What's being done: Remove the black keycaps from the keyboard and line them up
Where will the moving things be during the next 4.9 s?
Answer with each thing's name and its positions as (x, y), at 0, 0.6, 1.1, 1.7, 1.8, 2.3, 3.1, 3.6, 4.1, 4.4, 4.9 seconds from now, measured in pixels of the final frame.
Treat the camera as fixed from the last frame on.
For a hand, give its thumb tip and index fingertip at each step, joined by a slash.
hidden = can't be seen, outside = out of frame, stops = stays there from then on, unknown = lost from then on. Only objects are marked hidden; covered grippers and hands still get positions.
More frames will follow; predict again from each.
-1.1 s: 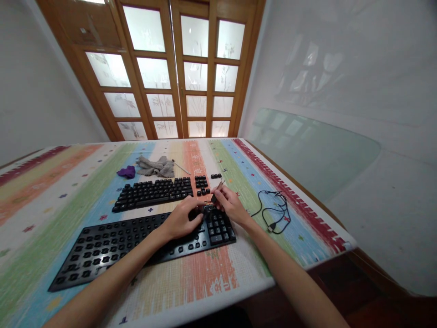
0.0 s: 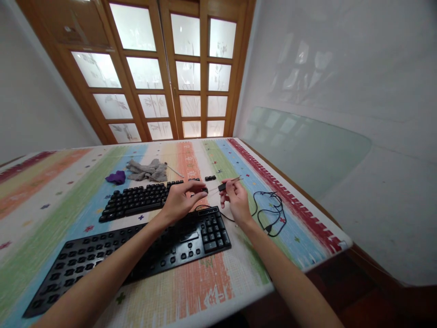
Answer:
wire keycap puller: (222, 187) (230, 183) (232, 182) (228, 186) (225, 192) (218, 202) (209, 204) (217, 197) (220, 195) (222, 192) (225, 188)
black keycap: (205, 190) (209, 182) stops
black keycap: hidden hidden hidden hidden hidden hidden hidden (204, 212) (209, 208) (209, 203) (211, 197)
left hand: (206, 193)/(205, 189) (209, 186)/(212, 187) (208, 183)/(210, 184) (206, 184)/(209, 181) (206, 184)/(209, 183) (203, 211)/(207, 212) (200, 215)/(204, 216) (202, 218)/(206, 207) (213, 215)/(213, 207) (214, 210)/(212, 203) (213, 202)/(212, 196)
right hand: (228, 180)/(223, 183) (237, 176)/(231, 179) (238, 175)/(232, 178) (231, 178)/(227, 183) (225, 184)/(223, 189) (211, 206)/(215, 208) (204, 208)/(207, 212) (218, 190)/(216, 193) (223, 189)/(219, 191) (227, 185)/(220, 189) (229, 180)/(224, 184)

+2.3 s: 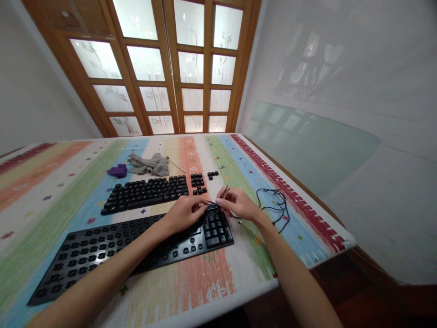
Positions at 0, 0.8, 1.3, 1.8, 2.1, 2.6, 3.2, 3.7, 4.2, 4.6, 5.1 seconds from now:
wire keycap puller: (221, 198) (213, 199) (220, 192) (224, 191) (226, 188) (229, 184) (230, 184) (229, 183) (229, 185) (228, 185) (225, 197)
black keycap: hidden hidden (207, 207) (212, 204) (213, 199) (215, 192) (214, 179) stops
left hand: (206, 207)/(210, 207) (203, 211)/(206, 211) (204, 214)/(209, 203) (216, 210)/(216, 203) (218, 206)/(215, 199) (216, 197)/(215, 192) (212, 183)/(216, 180) (216, 179)/(220, 180) (215, 178)/(217, 177) (214, 179)/(215, 175) (214, 184)/(217, 182)
right hand: (215, 202)/(219, 204) (207, 203)/(210, 207) (222, 185)/(219, 189) (228, 185)/(222, 187) (231, 181)/(224, 184) (234, 176)/(228, 180) (231, 176)/(228, 180) (230, 177)/(227, 180) (229, 178)/(227, 181) (228, 178)/(226, 182) (222, 193)/(222, 198)

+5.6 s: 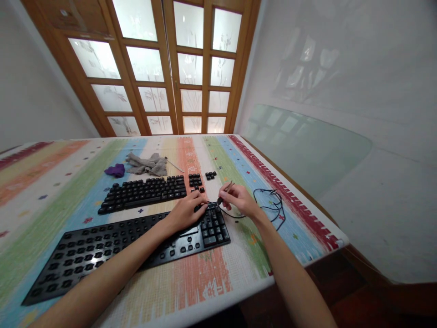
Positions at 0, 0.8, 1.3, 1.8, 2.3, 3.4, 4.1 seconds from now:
wire keycap puller: (221, 199) (213, 210) (212, 197) (217, 195) (216, 195) (239, 177) (246, 175)
black keycap: hidden hidden hidden (209, 206) (208, 206) (212, 174) (216, 178)
left hand: (207, 206)/(210, 207) (207, 206)/(208, 208) (206, 207)/(208, 207) (201, 211)/(211, 198) (213, 214)/(213, 192) (219, 178)/(217, 171) (217, 181)/(219, 183)
right hand: (220, 194)/(222, 199) (212, 217)/(211, 217) (210, 196)/(213, 203) (219, 187)/(215, 192) (221, 189)/(216, 193) (248, 168)/(240, 175) (255, 167)/(247, 174)

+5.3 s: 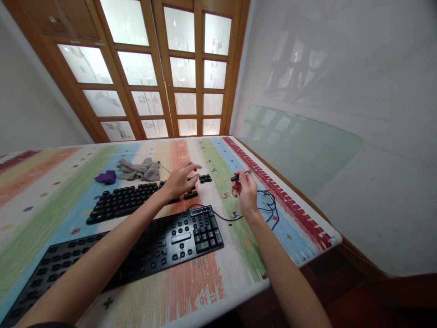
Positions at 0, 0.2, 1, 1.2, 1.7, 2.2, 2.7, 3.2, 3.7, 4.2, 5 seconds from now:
wire keycap puller: (235, 178) (220, 188) (202, 214) (199, 222) (197, 211) (202, 204) (202, 205) (212, 190) (223, 183) (222, 183) (211, 201)
black keycap: hidden hidden hidden hidden hidden (195, 218) (194, 214) (191, 193) (202, 183) stops
left hand: (198, 174)/(202, 170) (194, 198)/(198, 196) (187, 225)/(199, 223) (188, 225)/(197, 228) (187, 226)/(198, 227) (194, 228)/(200, 214) (194, 221)/(196, 207) (193, 195)/(195, 192) (206, 188)/(207, 185) (203, 187)/(204, 186) (200, 198)/(202, 199)
right hand: (242, 169)/(236, 176) (223, 181)/(219, 186) (197, 217)/(197, 221) (194, 235)/(192, 234) (191, 214)/(192, 220) (202, 197)/(201, 202) (205, 200)/(202, 202) (215, 184)/(212, 188) (227, 176)/(223, 181) (225, 177)/(221, 181) (209, 197)/(209, 202)

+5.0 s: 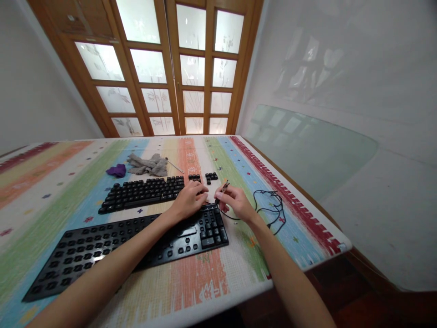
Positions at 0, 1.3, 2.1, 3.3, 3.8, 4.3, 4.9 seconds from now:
wire keycap puller: (218, 198) (209, 219) (211, 201) (214, 193) (212, 194) (214, 193) (215, 192)
black keycap: hidden hidden hidden (202, 197) (203, 192) (203, 196) (204, 183)
left hand: (207, 194)/(208, 196) (205, 222)/(206, 227) (204, 223)/(208, 223) (203, 203)/(199, 199) (204, 198)/(201, 192) (207, 200)/(205, 196) (207, 189)/(208, 186)
right hand: (216, 193)/(216, 199) (204, 230)/(204, 228) (205, 199)/(210, 206) (218, 189)/(213, 191) (216, 193)/(211, 192) (217, 187)/(213, 190) (217, 187)/(213, 191)

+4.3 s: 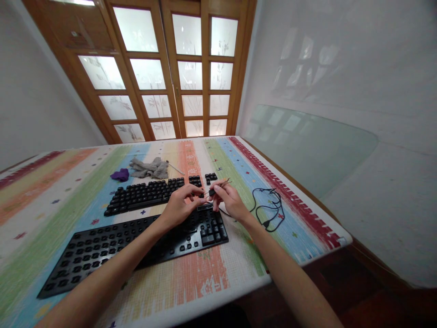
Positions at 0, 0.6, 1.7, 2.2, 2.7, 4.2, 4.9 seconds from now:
wire keycap puller: (212, 192) (213, 191) (226, 183) (224, 186) (219, 201) (211, 206) (217, 195)
black keycap: (201, 195) (202, 183) (212, 180) stops
left hand: (205, 199)/(204, 195) (206, 188)/(207, 185) (213, 184)/(215, 185) (213, 184)/(214, 180) (209, 207)/(211, 209) (209, 217)/(214, 216) (208, 216)/(213, 201)
right hand: (214, 186)/(212, 189) (214, 186)/(211, 190) (228, 176)/(225, 181) (226, 178)/(223, 183) (214, 199)/(217, 204) (205, 208)/(211, 213) (215, 188)/(215, 193)

